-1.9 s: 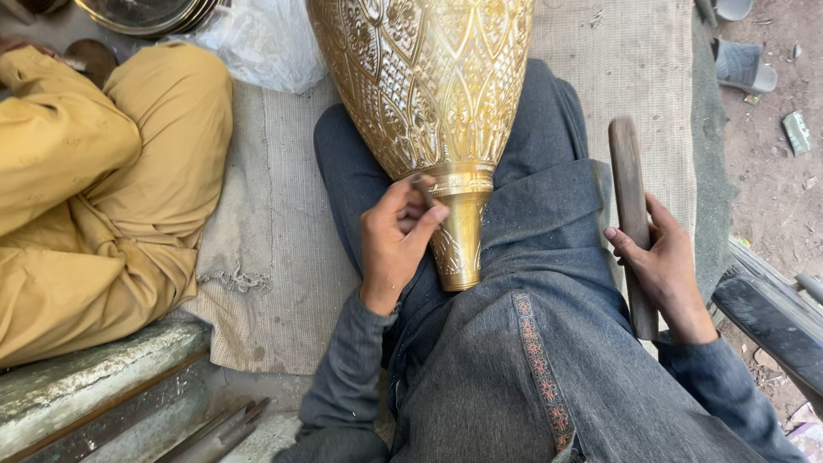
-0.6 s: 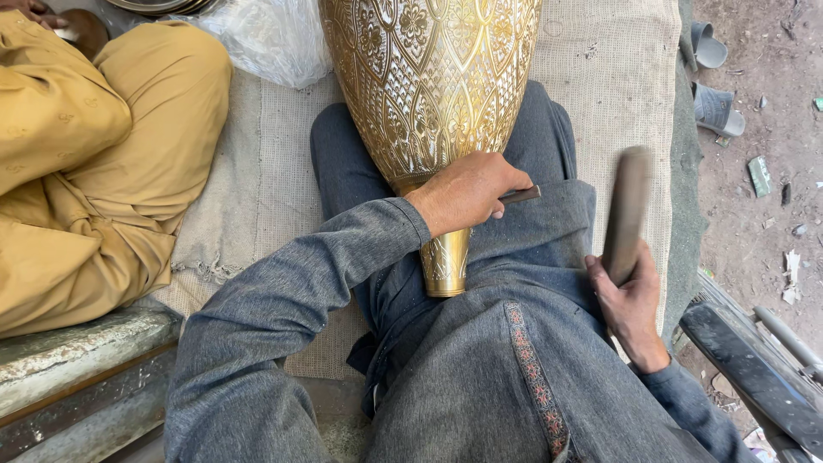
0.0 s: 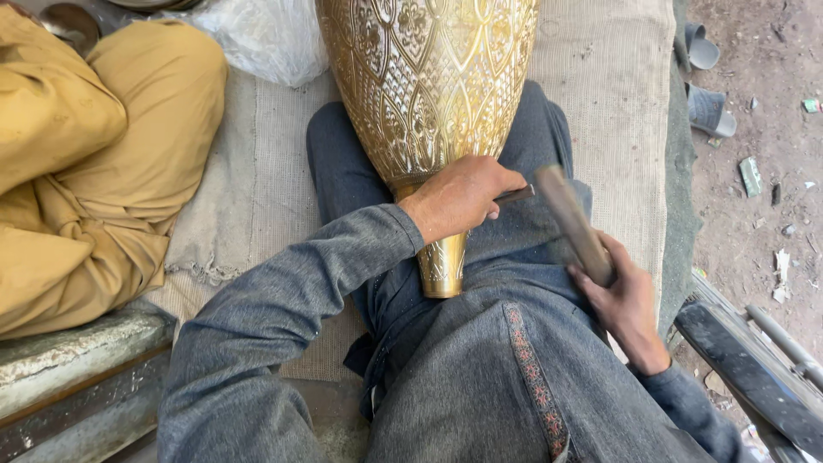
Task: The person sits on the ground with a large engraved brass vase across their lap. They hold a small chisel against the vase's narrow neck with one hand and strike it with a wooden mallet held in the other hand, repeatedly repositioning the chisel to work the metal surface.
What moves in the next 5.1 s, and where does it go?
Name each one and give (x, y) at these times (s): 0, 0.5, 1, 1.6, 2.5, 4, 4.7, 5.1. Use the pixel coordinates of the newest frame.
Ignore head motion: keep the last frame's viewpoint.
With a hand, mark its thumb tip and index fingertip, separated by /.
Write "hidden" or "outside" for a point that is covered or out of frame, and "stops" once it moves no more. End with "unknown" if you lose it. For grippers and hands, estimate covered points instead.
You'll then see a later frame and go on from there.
small metal chisel: (507, 197) (507, 197) (507, 198) (505, 200) (503, 201) (496, 203) (493, 207) (490, 210)
wooden mallet stick: (588, 247) (615, 240) (612, 246) (615, 241) (612, 238) (594, 245) (598, 245) (623, 235)
left hand: (500, 209)/(526, 187) (501, 210)/(526, 185) (501, 213)/(523, 188) (500, 217)/(524, 191) (496, 218)/(518, 191) (491, 224)/(513, 189) (487, 228)/(504, 194) (487, 230)/(505, 194)
right hand: (571, 275)/(596, 235) (582, 266)/(611, 233) (576, 275)/(610, 242) (587, 269)/(617, 236) (585, 273)/(615, 236) (574, 285)/(597, 246) (574, 284)/(597, 243) (585, 266)/(607, 241)

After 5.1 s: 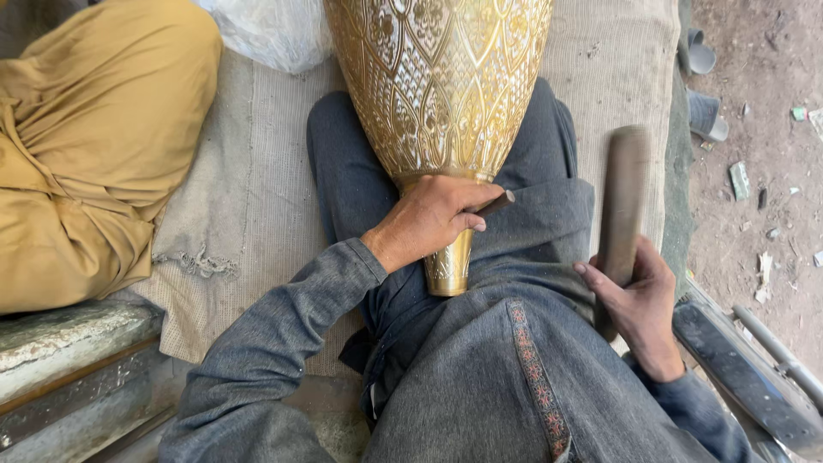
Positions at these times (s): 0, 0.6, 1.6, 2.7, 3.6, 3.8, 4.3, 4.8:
small metal chisel: (490, 205) (483, 206) (471, 210) (455, 209) (485, 191) (488, 192) stops
wooden mallet stick: (619, 233) (583, 239) (593, 220) (576, 213) (550, 235) (549, 234) (625, 227) (599, 232)
left hand: (486, 225)/(505, 189) (481, 229)/(495, 190) (472, 231)/(480, 190) (465, 228)/(457, 190) (484, 209)/(505, 167) (486, 209)/(514, 170) (493, 202)/(519, 174) (490, 203)/(513, 175)
right hand: (581, 263)/(603, 238) (570, 278)/(589, 226) (581, 259)/(600, 195) (569, 256)/(567, 189) (539, 267)/(560, 210) (537, 262)/(559, 204) (581, 245)/(620, 214) (569, 258)/(604, 207)

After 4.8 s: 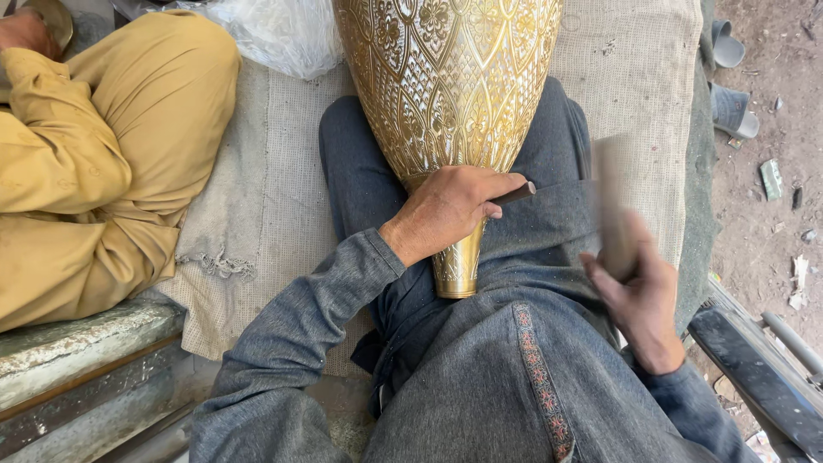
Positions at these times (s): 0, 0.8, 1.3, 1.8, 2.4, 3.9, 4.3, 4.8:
small metal chisel: (507, 195) (500, 199) (498, 200) (496, 201) (493, 205) (426, 200) stops
wooden mallet stick: (616, 235) (597, 235) (612, 230) (630, 224) (609, 229) (551, 128) (521, 148) (567, 134)
left hand: (502, 206)/(525, 177) (496, 218)/(514, 182) (496, 220)/(515, 182) (493, 221)/(509, 184) (490, 224)/(503, 186) (442, 199)/(425, 185) (442, 197)/(431, 194) (445, 198)/(427, 184)
right hand: (584, 262)/(621, 210) (575, 270)/(610, 213) (582, 270)/(624, 208) (589, 255)/(618, 210) (592, 269)/(611, 207) (498, 166)/(418, 143) (481, 177)/(392, 147) (497, 158)/(398, 147)

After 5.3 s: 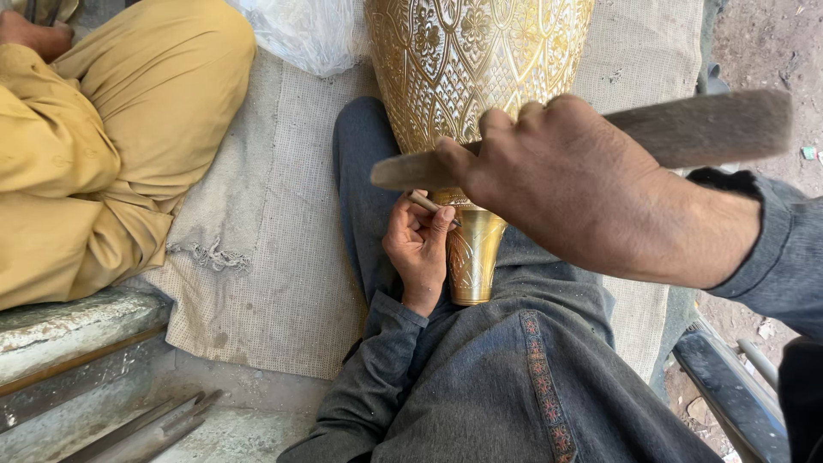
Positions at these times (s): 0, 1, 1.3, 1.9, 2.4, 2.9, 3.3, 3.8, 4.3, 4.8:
small metal chisel: (432, 207) (432, 212) (434, 214) (437, 218) (439, 219) (442, 221) (408, 210) (489, 205) stops
wooden mallet stick: (581, 145) (574, 151) (534, 163) (608, 165) (613, 169) (611, 180) (584, 232) (576, 247) (610, 252) (596, 249)
left hand: (448, 211)/(429, 192) (448, 216)/(426, 196) (449, 217)/(428, 197) (454, 218)/(439, 212) (456, 220)/(440, 207) (458, 222)/(443, 212) (427, 213)/(409, 192) (487, 224)/(506, 185) (491, 227)/(513, 192) (489, 223)/(509, 186)
right hand: (510, 182)/(470, 132) (522, 191)/(442, 138) (511, 171)/(425, 133) (545, 190)/(466, 162) (556, 191)/(483, 161) (554, 224)/(495, 168) (571, 279)/(566, 195) (559, 271)/(595, 219) (572, 272)/(612, 229) (572, 276)/(605, 223)

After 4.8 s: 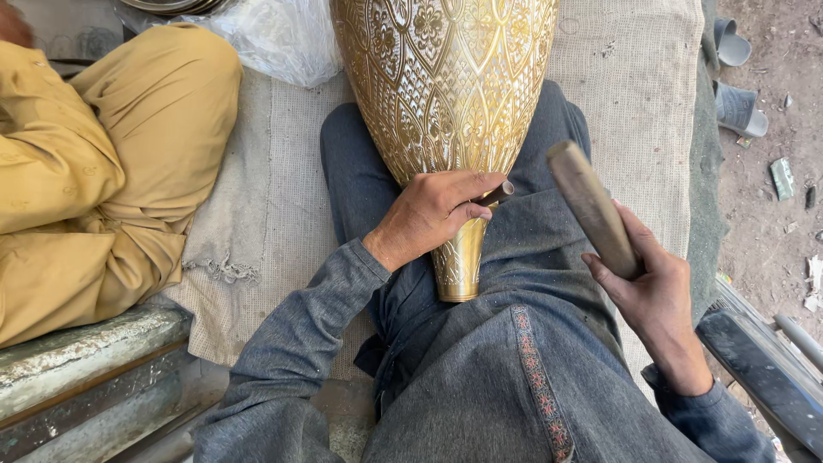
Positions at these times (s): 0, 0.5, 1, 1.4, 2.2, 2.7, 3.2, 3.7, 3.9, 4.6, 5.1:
small metal chisel: (491, 197) (495, 197) (496, 199) (497, 203) (500, 205) (429, 203) (428, 214) (434, 208) (437, 211) (439, 212) (445, 217)
wooden mallet stick: (607, 231) (632, 225) (600, 235) (639, 225) (623, 237) (610, 202) (551, 160) (597, 164) (592, 172) (600, 176) (609, 179)
left hand: (491, 215)/(506, 175) (495, 217)/(510, 181) (493, 220)/(507, 182) (494, 221)/(511, 184) (497, 225)/(514, 186) (446, 204)/(419, 183) (443, 212)/(412, 194) (451, 211)/(428, 193) (452, 208)/(437, 203) (453, 214)/(438, 203) (459, 218)/(442, 202)
right hand: (584, 262)/(614, 204) (589, 254)/(617, 217) (584, 260)/(616, 210) (588, 260)/(619, 210) (608, 257)/(638, 227) (597, 245)/(612, 168) (503, 185)/(421, 159) (515, 191)/(456, 154) (507, 189)/(428, 155) (526, 193)/(448, 164) (550, 192)/(472, 172)

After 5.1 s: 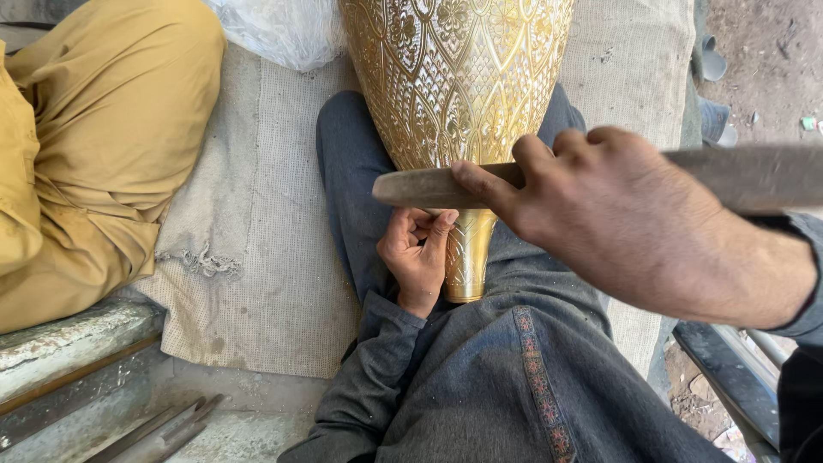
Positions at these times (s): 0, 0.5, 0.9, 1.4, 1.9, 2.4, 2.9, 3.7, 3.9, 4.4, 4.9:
small metal chisel: (437, 213) (440, 217) (407, 202) (455, 194) (463, 195) (446, 190) (452, 192) (462, 196) (475, 191) (498, 202) (465, 196)
wooden mallet stick: (607, 181) (618, 187) (605, 176) (610, 193) (616, 184) (615, 171) (553, 202) (628, 205) (622, 221) (616, 250) (598, 238)
left hand: (451, 214)/(434, 198) (454, 216)/(439, 209) (422, 206)/(402, 186) (464, 207)/(461, 175) (473, 208)/(467, 170) (463, 204)/(444, 171) (447, 219)/(435, 209) (473, 207)/(463, 168) (483, 207)/(483, 167) (492, 218)/(511, 185) (475, 210)/(473, 171)
right hand: (548, 191)/(471, 168) (556, 206)/(480, 181) (574, 213)/(545, 138) (586, 211)/(581, 142) (587, 215)/(608, 131) (593, 200)/(564, 138) (561, 215)/(483, 192) (604, 242)/(580, 173) (600, 244)/(612, 158) (583, 279)/(623, 216) (576, 271)/(606, 196)

